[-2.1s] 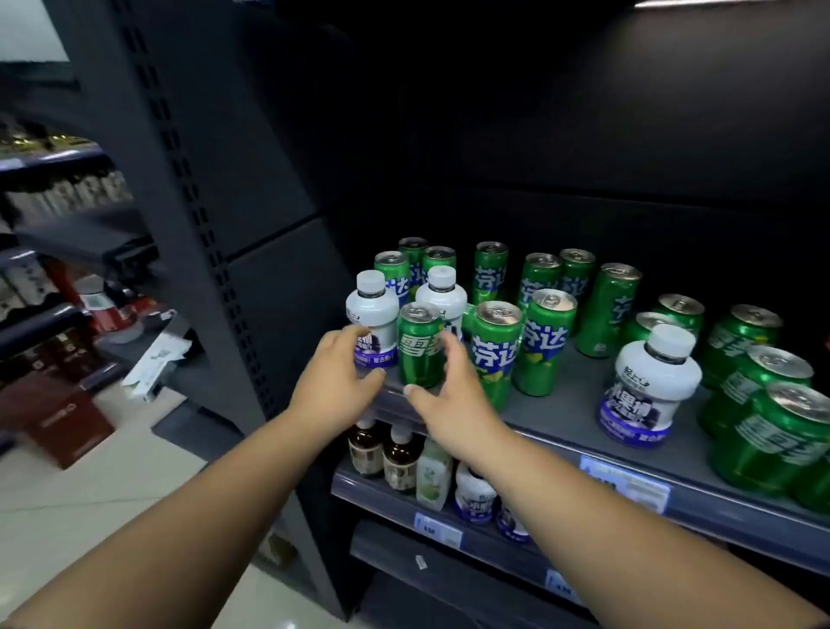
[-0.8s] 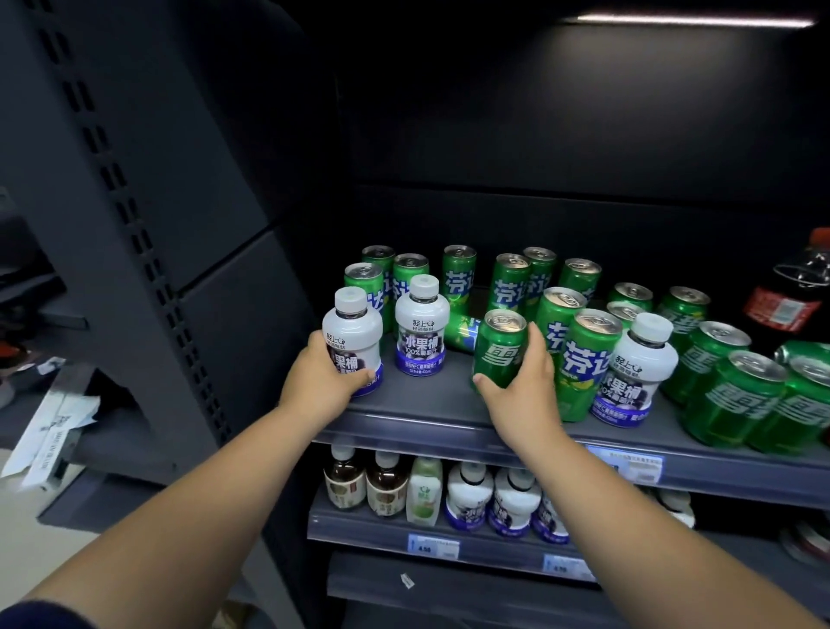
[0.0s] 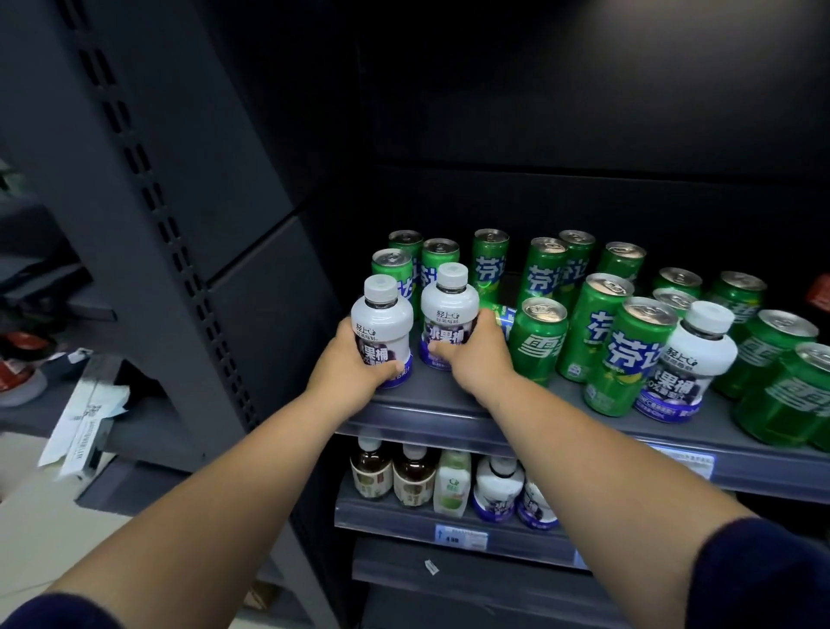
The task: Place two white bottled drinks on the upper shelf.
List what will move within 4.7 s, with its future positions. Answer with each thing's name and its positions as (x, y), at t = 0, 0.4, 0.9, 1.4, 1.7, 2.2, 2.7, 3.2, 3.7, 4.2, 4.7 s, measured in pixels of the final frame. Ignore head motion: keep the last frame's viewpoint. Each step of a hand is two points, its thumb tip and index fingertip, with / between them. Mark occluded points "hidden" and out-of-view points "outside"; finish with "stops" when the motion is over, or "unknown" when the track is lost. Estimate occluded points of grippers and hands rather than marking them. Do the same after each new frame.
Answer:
white juice bottle with purple label: (383, 331) (383, 334) (365, 210) outside outside outside outside outside outside outside outside
white juice bottle with purple label: (449, 316) (448, 330) (480, 213) outside outside outside outside outside outside outside outside
left hand: (402, 366)/(370, 320) (398, 368)/(371, 326) (397, 259)/(338, 201) outside outside unknown
right hand: (428, 345)/(462, 323) (429, 358)/(458, 328) (448, 264)/(497, 213) outside outside unknown

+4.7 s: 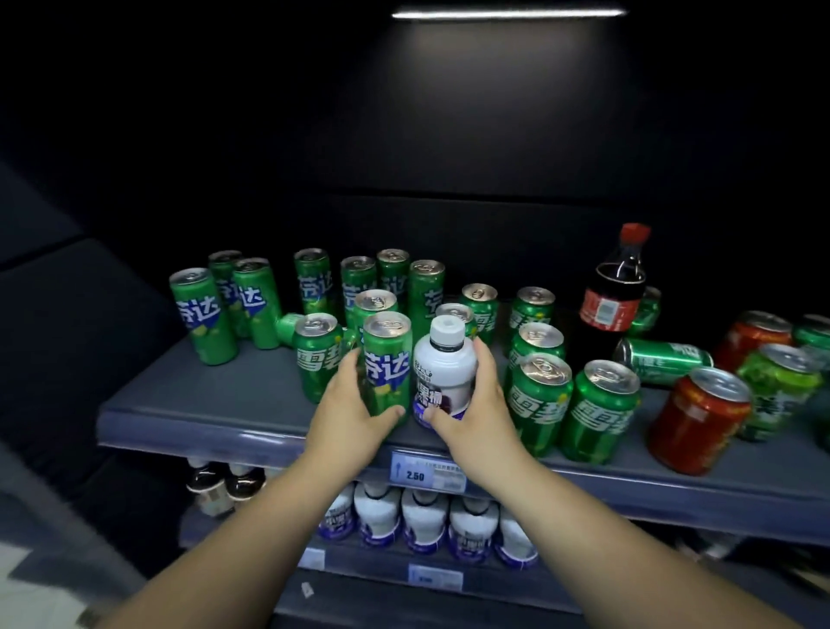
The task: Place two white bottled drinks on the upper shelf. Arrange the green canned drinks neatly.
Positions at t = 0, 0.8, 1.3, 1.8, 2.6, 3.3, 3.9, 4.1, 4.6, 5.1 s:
white juice bottle with purple label: (444, 375) (445, 377) (465, 343) outside outside outside outside hidden hidden hidden
left hand: (405, 410)/(362, 349) (399, 390)/(372, 351) (372, 322)/(356, 281) outside (509, 31)/outside (514, 7)/outside (373, 339)/(364, 277) (315, 382)/(305, 329) (272, 370)/(272, 327) (195, 354)/(187, 309)
right hand: (423, 410)/(470, 338) (427, 397)/(461, 339) (447, 363)/(479, 293) (638, 12)/outside outside outside (398, 334)/(412, 259) (339, 377)/(349, 318) (257, 382)/(263, 333) (229, 324)/(251, 295)

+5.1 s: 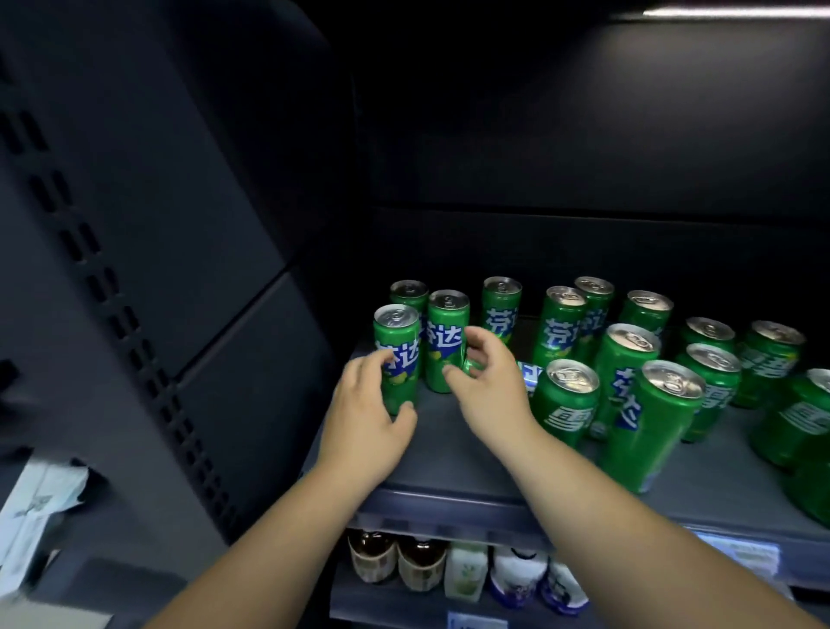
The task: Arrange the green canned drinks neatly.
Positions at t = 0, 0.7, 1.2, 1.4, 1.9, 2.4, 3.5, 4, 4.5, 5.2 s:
tall green Fanta can: (397, 358) (385, 374) (382, 394) (384, 393) (397, 363) (395, 360) (397, 339) stops
tall green Fanta can: (446, 340) (438, 372) (439, 393) (437, 393) (442, 363) (441, 359) (443, 336) stops
tall green Fanta can: (409, 296) (409, 296) (409, 296) (409, 296) (409, 296) (409, 296) (413, 298) (413, 240) (397, 371) (383, 416)
tall green Fanta can: (501, 311) (501, 311) (501, 311) (501, 311) (501, 311) (501, 311) (493, 317) (493, 246) (467, 365) (441, 419)
left hand: (407, 408)/(391, 354) (398, 404)/(376, 356) (396, 434)/(378, 379) (394, 444)/(378, 384) (410, 411)/(397, 359) (410, 390)/(388, 336) (429, 309)/(419, 275) (431, 224)/(427, 180) (415, 345)/(422, 275) (397, 437)/(381, 353)
right hand: (441, 370)/(456, 335) (422, 387)/(436, 346) (422, 448)/(436, 385) (421, 445)/(436, 381) (430, 408)/(447, 366) (423, 424)/(438, 376) (493, 313)/(482, 275) (490, 234)/(483, 184) (462, 343)/(448, 273) (431, 446)/(451, 352)

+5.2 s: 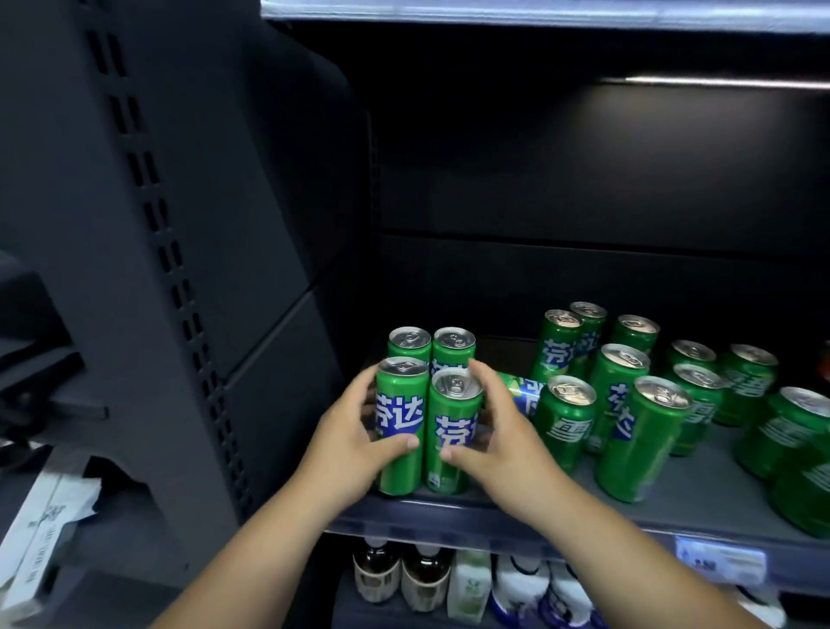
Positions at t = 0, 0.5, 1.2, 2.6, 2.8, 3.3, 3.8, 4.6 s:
tall green Fanta can: (409, 345) (409, 345) (409, 345) (418, 361) (415, 364) (413, 361) stops
tall green Fanta can: (453, 348) (453, 348) (453, 348) (455, 357) (455, 358) (454, 360) (463, 382) (463, 382)
left hand: (412, 446)/(401, 366) (417, 492)/(405, 426) (410, 464)/(402, 376) (430, 351)/(436, 350) (424, 341)/(434, 355) (419, 334)/(427, 351) (452, 342)/(450, 326) (659, 456)/(658, 403)
right hand: (444, 455)/(462, 367) (437, 483)/(450, 430) (440, 464)/(463, 379) (447, 356)/(444, 342) (449, 354)/(444, 345) (471, 343)/(445, 351) (471, 366)/(463, 336) (666, 470)/(676, 405)

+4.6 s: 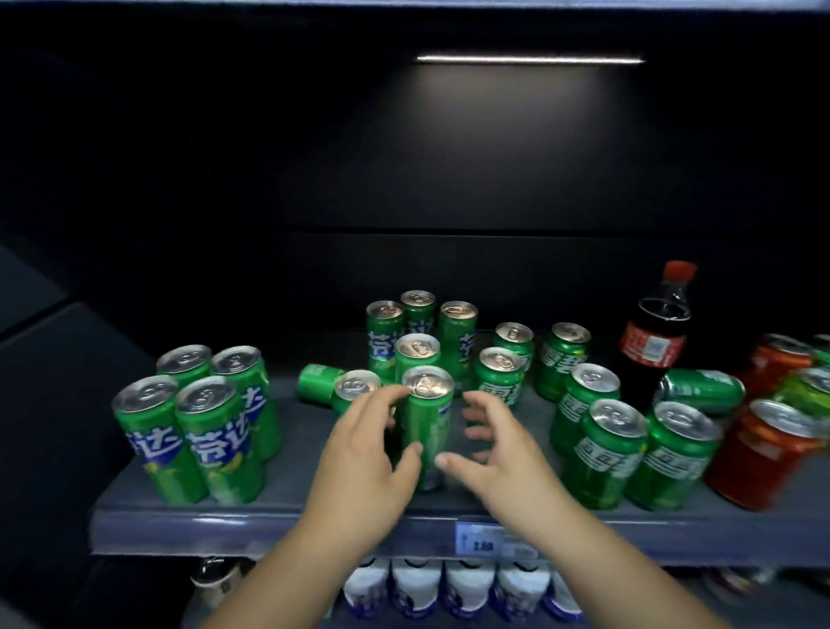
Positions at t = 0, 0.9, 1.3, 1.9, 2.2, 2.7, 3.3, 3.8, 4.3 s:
short green Sprite can: (355, 396) (419, 395) (431, 381) (430, 365) stops
tall green Fanta can: (427, 425) (485, 435) (487, 434) (337, 426) (300, 431) (307, 421) (313, 420) (326, 412) (311, 411)
tall green Fanta can: (416, 355) (466, 352) (482, 344) (472, 356) stops
tall green Fanta can: (320, 384) (320, 384) (320, 384) (320, 384) (320, 384) (359, 392) (387, 407) (421, 416) (399, 411)
left hand: (417, 445)/(414, 393) (426, 427)/(407, 388) (435, 417)/(416, 372) (353, 463)/(315, 402) (329, 448)/(288, 404) (336, 441)/(289, 401) (339, 437)/(294, 397) (338, 428)/(313, 380) (324, 381)/(343, 339)
right hand: (433, 457)/(458, 391) (466, 461)/(483, 404) (474, 461)/(493, 406) (341, 470)/(346, 420) (352, 446)/(348, 391) (370, 412)/(381, 353) (390, 428)/(413, 388) (414, 399)/(409, 342) (386, 420)/(392, 368)

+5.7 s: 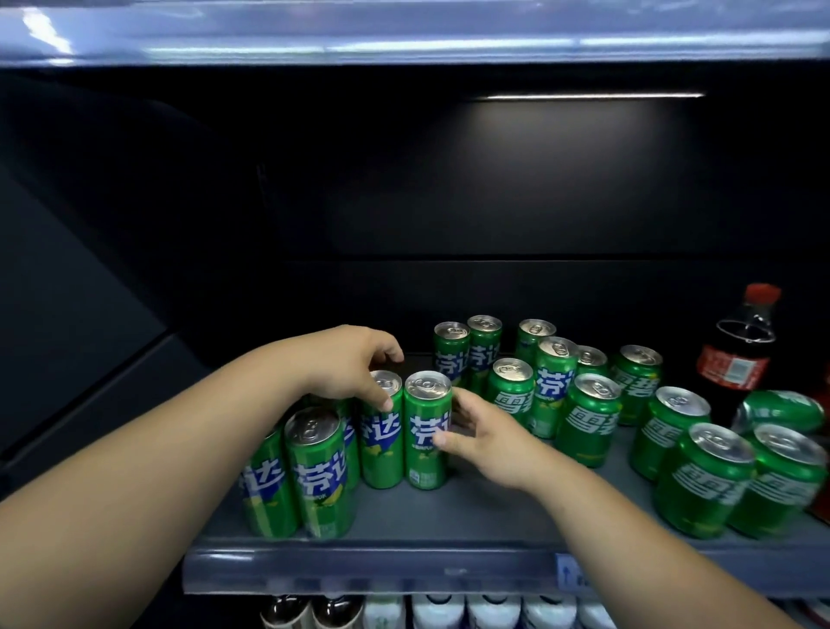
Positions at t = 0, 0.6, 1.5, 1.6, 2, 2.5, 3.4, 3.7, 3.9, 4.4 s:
tall green Fanta can: (381, 429) (392, 410) (392, 410) (392, 410) (392, 410) (392, 410) (392, 410) (392, 410) (381, 392) (380, 401)
tall green Fanta can: (427, 429) (419, 445) (419, 445) (419, 445) (419, 445) (419, 445) (419, 445) (419, 445) (429, 386) (427, 390)
tall green Fanta can: (450, 353) (453, 367) (465, 316) (475, 296) (454, 397) (380, 458) (375, 474) stops
tall green Fanta can: (482, 348) (483, 350) (501, 294) (516, 278) (523, 397) (435, 460) (427, 472) stops
left hand: (392, 404)/(402, 358) (459, 350)/(454, 306) (484, 293)/(473, 267) (497, 264)/(476, 241) (487, 366)/(457, 333) (409, 452)/(378, 404) (394, 459)/(372, 412) (399, 412)/(380, 387) (401, 385)/(394, 358) (398, 396)/(407, 393)
right hand: (432, 436)/(428, 392) (491, 336)/(484, 299) (499, 283)/(507, 235) (513, 255)/(529, 200) (525, 363)/(525, 302) (433, 448)/(439, 396) (423, 455)/(454, 418) (432, 416)/(458, 391) (422, 393)/(435, 368) (400, 396)/(411, 385)

